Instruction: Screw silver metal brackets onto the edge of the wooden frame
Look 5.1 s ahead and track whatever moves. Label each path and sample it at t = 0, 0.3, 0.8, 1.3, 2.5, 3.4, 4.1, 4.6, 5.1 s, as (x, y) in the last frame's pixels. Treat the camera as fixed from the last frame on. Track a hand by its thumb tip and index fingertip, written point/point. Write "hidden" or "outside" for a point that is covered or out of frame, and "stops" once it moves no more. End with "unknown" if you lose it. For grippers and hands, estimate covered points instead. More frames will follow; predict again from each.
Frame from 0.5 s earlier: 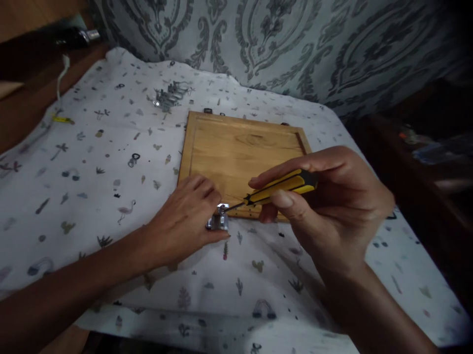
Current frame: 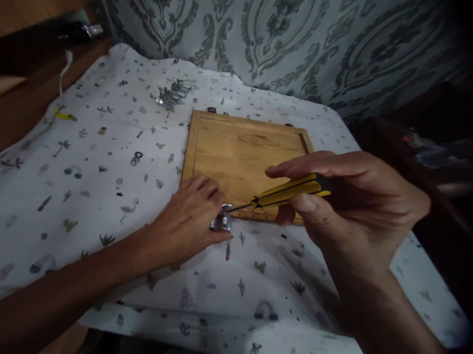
yellow and black screwdriver: (282, 194) (284, 191) (288, 197) (311, 188) (286, 222) (289, 189) (290, 185) (319, 188) (299, 192)
right hand: (285, 197)/(301, 174) (298, 197)/(302, 154) (291, 202)/(306, 177) (333, 174)/(335, 156) (284, 245)/(273, 210) (291, 184)/(289, 183) (279, 184)/(288, 175) (330, 175)/(341, 173) (299, 183)/(316, 180)

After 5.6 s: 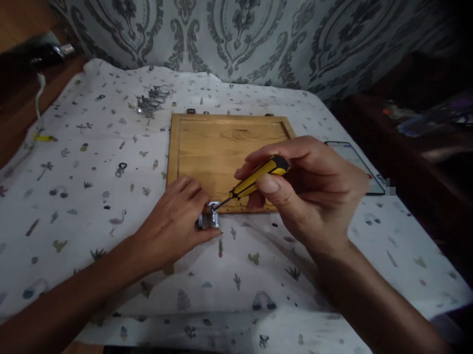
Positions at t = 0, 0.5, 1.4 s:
yellow and black screwdriver: (253, 181) (252, 184) (248, 193)
right hand: (249, 178)/(251, 162) (249, 187)/(250, 155) (245, 198)/(249, 175)

